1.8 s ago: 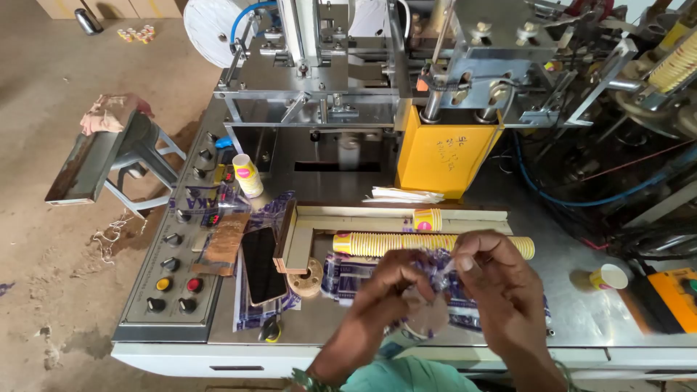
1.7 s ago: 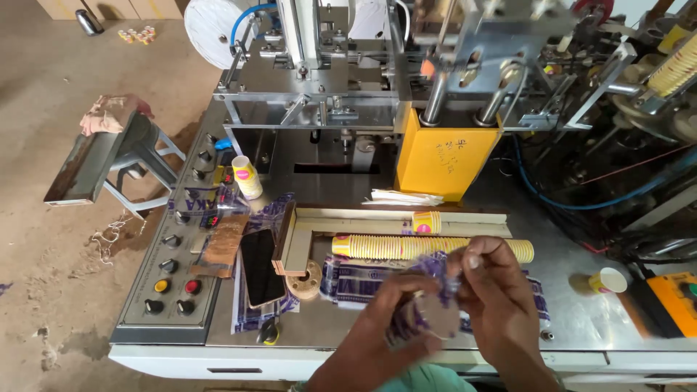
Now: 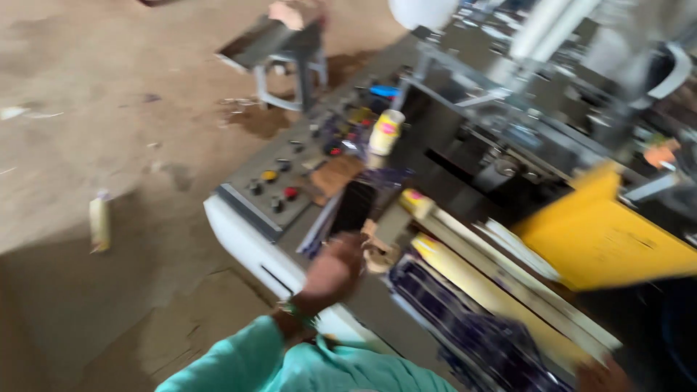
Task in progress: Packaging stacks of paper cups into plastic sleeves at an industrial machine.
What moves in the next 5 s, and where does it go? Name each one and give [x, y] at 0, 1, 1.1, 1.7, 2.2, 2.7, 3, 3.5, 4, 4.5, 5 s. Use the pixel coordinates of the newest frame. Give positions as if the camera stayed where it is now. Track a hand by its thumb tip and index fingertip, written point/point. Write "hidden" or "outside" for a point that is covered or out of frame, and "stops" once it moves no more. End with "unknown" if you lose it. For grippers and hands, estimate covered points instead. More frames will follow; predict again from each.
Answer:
long stack of yellow paper cups: [501, 307] [503, 265] [502, 266] [468, 246] stops
small stack of a few yellow cups: [416, 203] [437, 208] [434, 208] hidden hidden hidden hidden hidden hidden hidden hidden
short stack of yellow paper cups: hidden hidden hidden [575, 304] [586, 332] stops
clear plastic sleeve with purple print: hidden hidden hidden hidden [531, 368] outside outside outside outside outside outside
left hand: [360, 265]/[364, 245] [480, 257]/[508, 240] [481, 254]/[507, 242] [525, 293]/[530, 276] [514, 333]/[553, 324] outside [467, 340]/[466, 336] [454, 312]/[454, 306] [451, 328]/[442, 325] [491, 384]/[477, 379] [499, 380]/[492, 377]
right hand: [563, 373]/[580, 366] [567, 330]/[592, 318] [567, 330]/[595, 317] [526, 304]/[542, 281] [504, 352]/[511, 351] outside outside outside outside [512, 369]/[509, 371] [528, 371]/[525, 369]

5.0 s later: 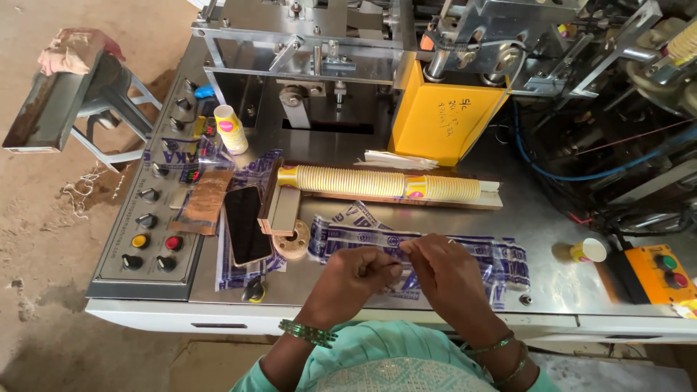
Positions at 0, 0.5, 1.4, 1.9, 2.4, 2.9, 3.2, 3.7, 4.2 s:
long stack of yellow paper cups: [342, 182] [342, 182] [342, 182] [342, 182] [352, 195] [430, 215] [425, 229] [424, 251] [404, 257]
clear plastic sleeve with purple print: [407, 281] [410, 272] [406, 266] [359, 230] [349, 248] [379, 226] [378, 216] [345, 126] [397, 225]
left hand: [398, 271]/[396, 272] [401, 273]/[383, 277] [394, 244]/[383, 222] [328, 198]/[331, 204] [308, 192]/[308, 196] [385, 168]/[387, 160] [367, 123]/[380, 108] [424, 201]/[442, 189] [437, 311]/[440, 298]
right hand: [409, 248]/[410, 248] [412, 245]/[415, 237] [417, 241]/[419, 249] [380, 225]/[395, 238] [390, 200]/[393, 211] [425, 178]/[421, 131] [418, 202]/[408, 152] [430, 226]/[416, 203] [454, 326]/[436, 280]

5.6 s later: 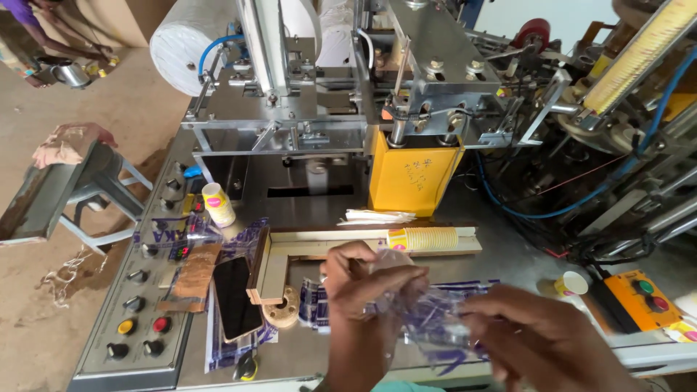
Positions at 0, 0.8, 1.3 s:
long stack of yellow paper cups: [392, 281] [389, 259] [396, 308]
clear plastic sleeve with purple print: [419, 307] [374, 261] [389, 289]
left hand: [417, 286]/[420, 274] [382, 266]/[384, 259] [391, 287]/[385, 269]
right hand: [481, 336]/[470, 327] [404, 273]/[406, 271] [434, 256]/[419, 255]

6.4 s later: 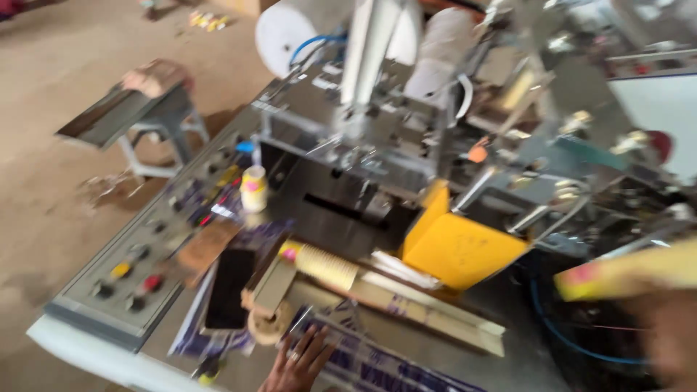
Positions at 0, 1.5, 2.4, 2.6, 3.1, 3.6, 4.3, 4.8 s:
long stack of yellow paper cups: [637, 272] [379, 291] [338, 274] stops
clear plastic sleeve with purple print: [376, 365] [376, 365] [377, 377] [375, 381] [379, 386] outside outside outside
left hand: [324, 376]/[328, 344] [336, 391]/[332, 341] [324, 377]/[329, 354] [318, 381]/[324, 366] [326, 369]/[327, 362] outside outside outside
right hand: [662, 270]/outside [404, 318]/[416, 292] outside outside outside outside outside/[367, 391] outside

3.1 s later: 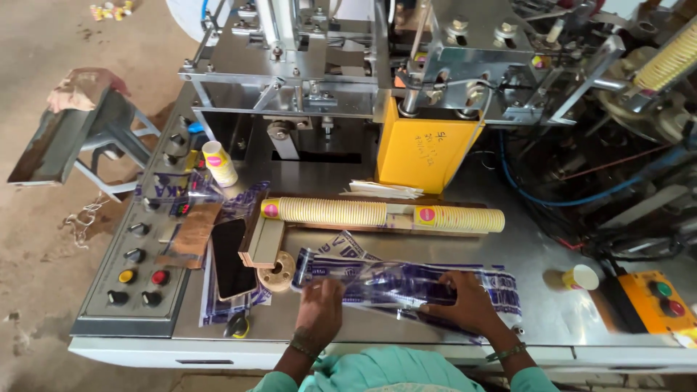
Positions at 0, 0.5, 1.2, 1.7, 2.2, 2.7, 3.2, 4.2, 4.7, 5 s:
clear plastic sleeve with purple print: [392, 287] [408, 300] [374, 319] [381, 309] [384, 301] [384, 294] [389, 296] [387, 297] [391, 305] [389, 304]
left hand: [342, 291]/[341, 285] [360, 319]/[362, 306] [363, 300]/[356, 290] [363, 305]/[359, 293] [365, 297]/[357, 298] [366, 290]/[364, 277] [371, 290]/[367, 282] [380, 288]/[357, 290] [385, 298]/[361, 297] [385, 301]/[358, 300]
right hand: [427, 310]/[445, 284] [466, 310]/[466, 285] [373, 306]/[371, 281] [390, 282]/[396, 278] [393, 278]/[396, 276] [393, 273]/[396, 274] [397, 268]/[401, 270] [377, 280]/[396, 253] [374, 290]/[383, 286] [382, 288]/[386, 286]

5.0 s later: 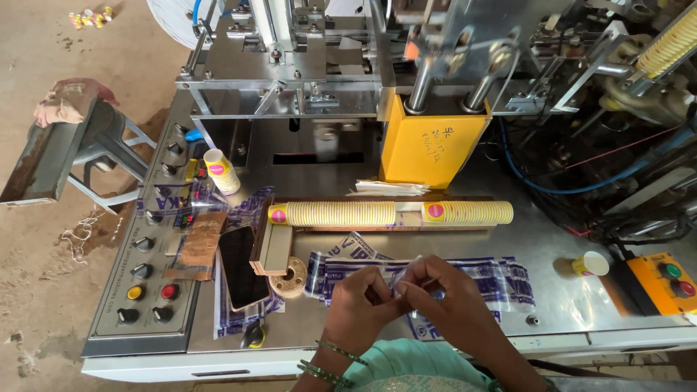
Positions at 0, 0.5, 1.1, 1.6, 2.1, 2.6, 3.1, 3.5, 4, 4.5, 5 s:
long stack of yellow paper cups: [332, 213] [332, 213] [332, 213] [332, 213] [349, 223] [405, 244] [405, 273] [398, 275] [394, 271] [413, 253] [411, 247]
clear plastic sleeve with purple print: [414, 305] [410, 289] [412, 302] [374, 279] [370, 277] [365, 245] [359, 230] [368, 200] [361, 246] [414, 253] [423, 259]
left hand: [410, 302]/[382, 303] [403, 286]/[376, 295] [411, 280]/[408, 265] [319, 231]/[322, 236] [313, 229]/[308, 234] [367, 193]/[372, 183] [382, 148]/[385, 138] [406, 270]/[410, 258] [421, 273]/[414, 272] [486, 345]/[481, 256] [422, 261]/[433, 236]
right hand: [406, 290]/[409, 287] [425, 276]/[426, 274] [421, 275]/[424, 281] [400, 237]/[406, 243] [392, 231]/[402, 234] [399, 204]/[400, 162] [391, 232]/[379, 196] [417, 277]/[397, 260] [442, 311]/[440, 266] [437, 264]/[444, 260] [479, 283]/[457, 266]

